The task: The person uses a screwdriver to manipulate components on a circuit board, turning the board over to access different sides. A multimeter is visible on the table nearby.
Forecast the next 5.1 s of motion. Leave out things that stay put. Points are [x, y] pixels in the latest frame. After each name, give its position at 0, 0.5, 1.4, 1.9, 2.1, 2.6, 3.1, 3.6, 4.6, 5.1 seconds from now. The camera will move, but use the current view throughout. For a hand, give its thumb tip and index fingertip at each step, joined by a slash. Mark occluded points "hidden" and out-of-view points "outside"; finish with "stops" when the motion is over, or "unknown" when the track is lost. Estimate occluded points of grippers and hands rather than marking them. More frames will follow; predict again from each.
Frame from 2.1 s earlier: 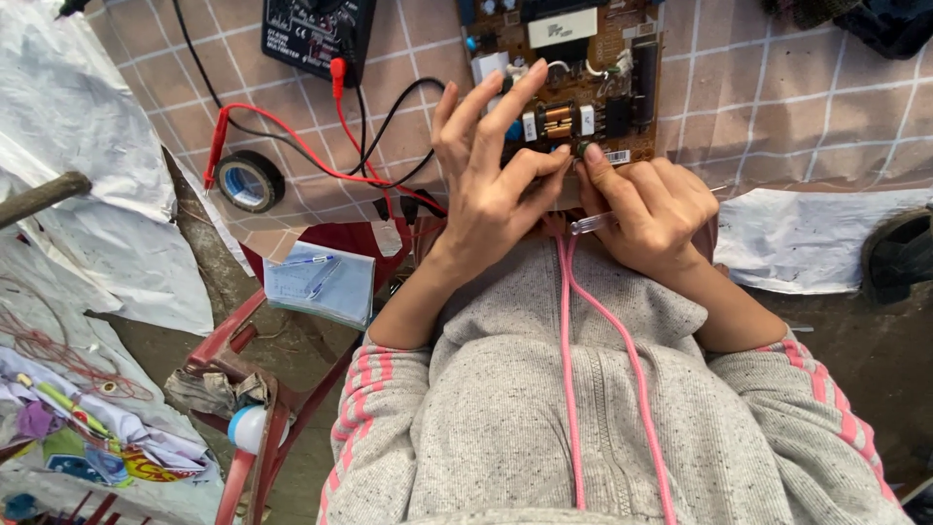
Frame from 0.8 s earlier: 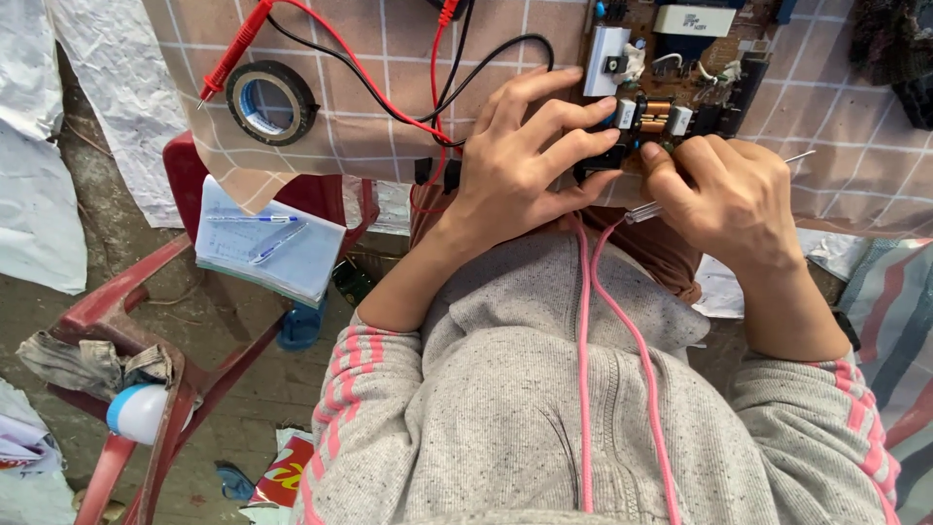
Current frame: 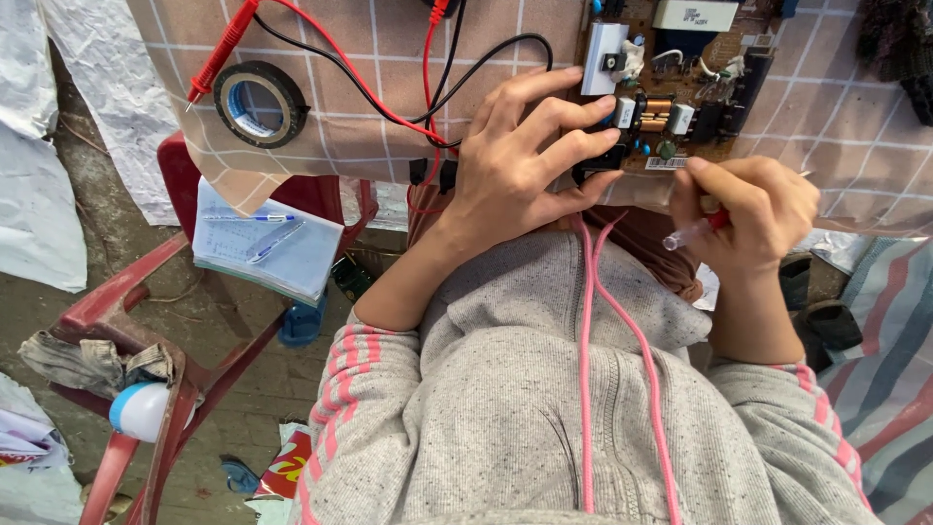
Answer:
screwdriver with clear and red handle: [714, 220] [664, 209] [663, 204] [675, 215] [674, 213] [672, 206] [671, 205] [676, 210] [667, 206] [793, 252]
right hand: [680, 171]/[694, 168] [629, 157]/[637, 141] [641, 134]/[660, 161] [654, 159]/[652, 158] [655, 157]/[646, 151] [648, 138]/[698, 189] [647, 136]/[696, 186] [652, 150]/[638, 143] [638, 133]/[680, 176] [803, 265]/[753, 195]

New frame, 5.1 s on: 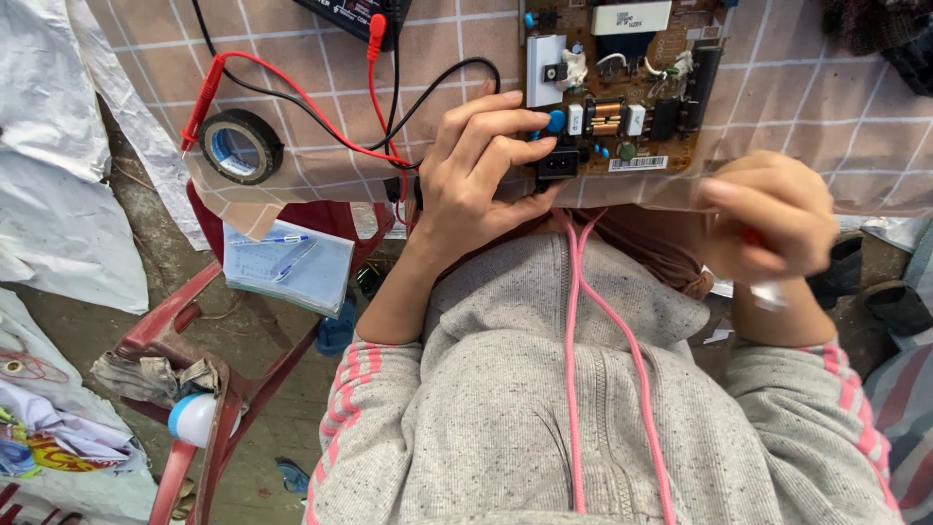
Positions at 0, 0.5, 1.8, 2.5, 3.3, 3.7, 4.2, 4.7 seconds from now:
screwdriver with clear and red handle: [755, 245] [680, 246] [711, 222] [718, 210] [708, 208] [716, 208] [711, 209] [706, 213]
right hand: [764, 259]/[713, 189] [624, 212]/[648, 214] [706, 142]/[683, 190] [691, 148]/[661, 174] [684, 134]/[657, 171] [685, 156]/[654, 178] [682, 156]/[661, 172] [674, 144]/[664, 180]

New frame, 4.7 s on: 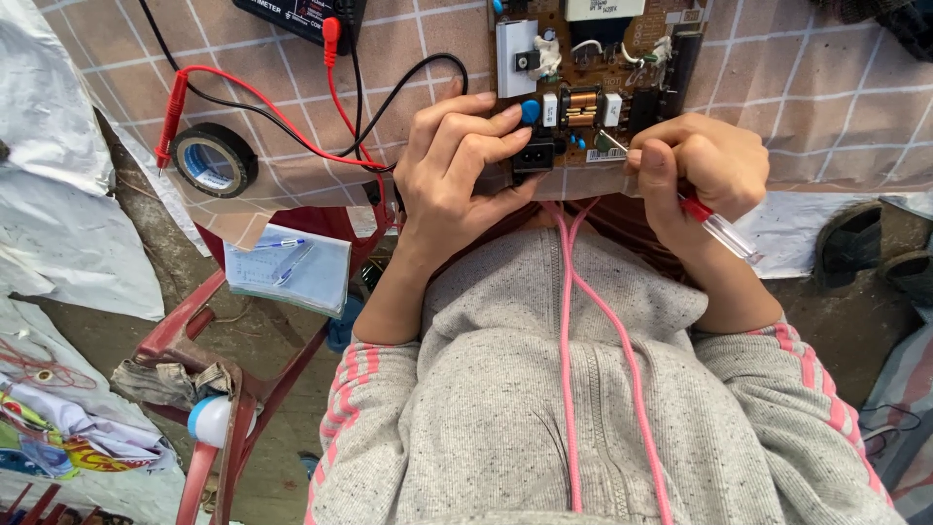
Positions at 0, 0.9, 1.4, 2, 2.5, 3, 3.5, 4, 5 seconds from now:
green and brown circuit board: [601, 48] [596, 59] [597, 62] [598, 60] [598, 60] [592, 61] [604, 60] outside [646, 166]
screwdriver with clear and red handle: [691, 207] [624, 237] [612, 224] [612, 210] [624, 216] [586, 236] [588, 242] outside [849, 174]
left hand: [541, 159]/[521, 137] [527, 187]/[516, 140] [524, 185]/[514, 145] [524, 186]/[511, 147] [521, 184]/[507, 146] [512, 183]/[500, 154] [551, 236]/[538, 175] [544, 263]/[525, 202] [441, 281]/[478, 177]
right hand: [653, 137]/[648, 173] [583, 181]/[593, 153] [574, 157]/[583, 146] [583, 146]/[610, 168] [577, 166]/[589, 152] [546, 193]/[554, 155] [577, 199]/[566, 151] outside [821, 161]/[780, 190]

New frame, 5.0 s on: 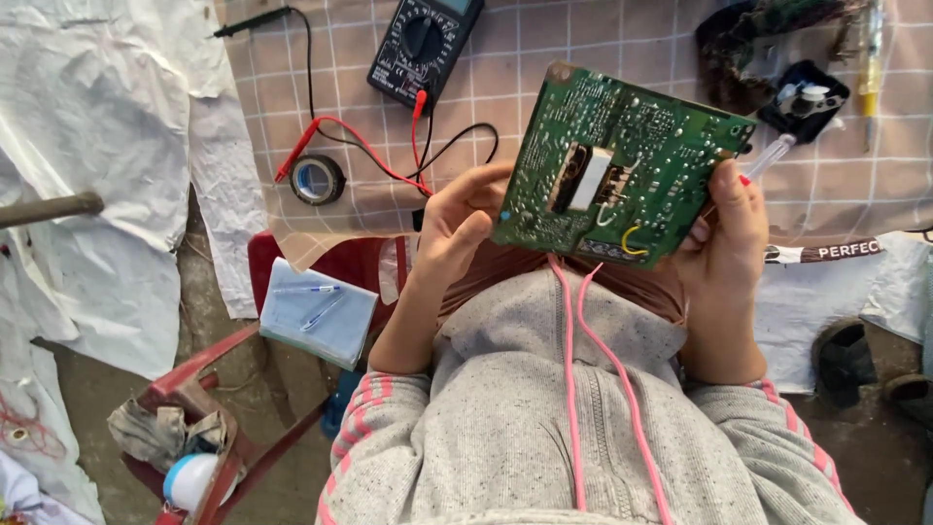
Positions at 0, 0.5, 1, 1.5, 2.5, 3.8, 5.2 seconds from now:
green and brown circuit board: [618, 166] [635, 135] [613, 131] [618, 136] [605, 102] [617, 107] [605, 102]
screwdriver with clear and red handle: [745, 178] [697, 28] [602, 4] [819, 129] [823, 181] outside [775, 193]
left hand: [485, 219]/[513, 165] [558, 232]/[540, 163] [553, 219]/[551, 204] [550, 160]/[530, 122] [530, 71]/[521, 40] [556, 74]/[552, 49] [595, 215]/[532, 66]
right hand: [725, 168]/[710, 195] [675, 52]/[708, 83] [583, 6]/[612, 18] [847, 103]/[771, 94] [838, 170]/[803, 175] outside [725, 160]/[715, 154]

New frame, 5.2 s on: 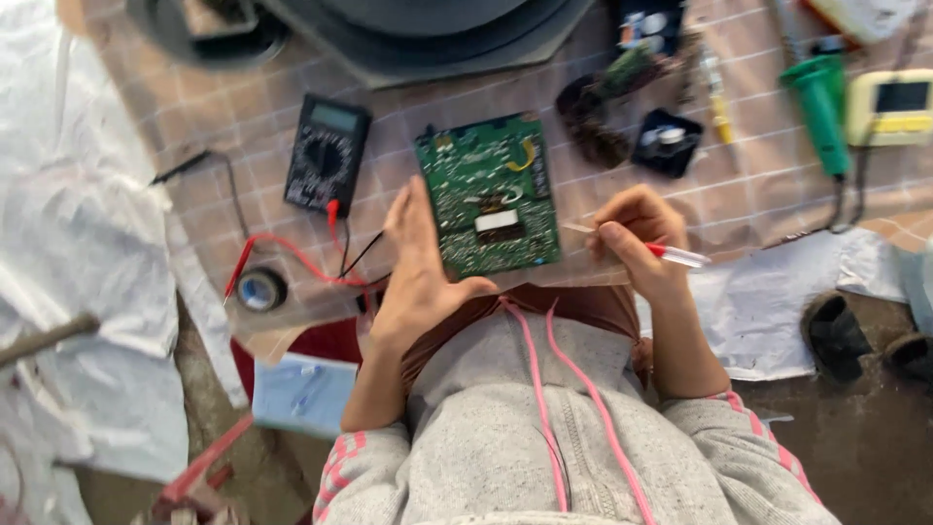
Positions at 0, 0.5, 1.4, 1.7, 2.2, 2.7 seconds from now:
screwdriver with clear and red handle: [650, 249] [603, 260] [533, 255] [561, 233] [546, 237] [505, 251]
left hand: [502, 294]/[415, 183] [493, 292]/[414, 202] [460, 220]/[444, 213] [461, 198]/[455, 203] [422, 197]/[420, 197] [462, 279]/[388, 184]
right hand: [601, 228]/[596, 221] [556, 239]/[575, 237] [494, 226]/[513, 231] [527, 204]/[551, 212] [508, 209]/[531, 215] [464, 232]/[483, 239]

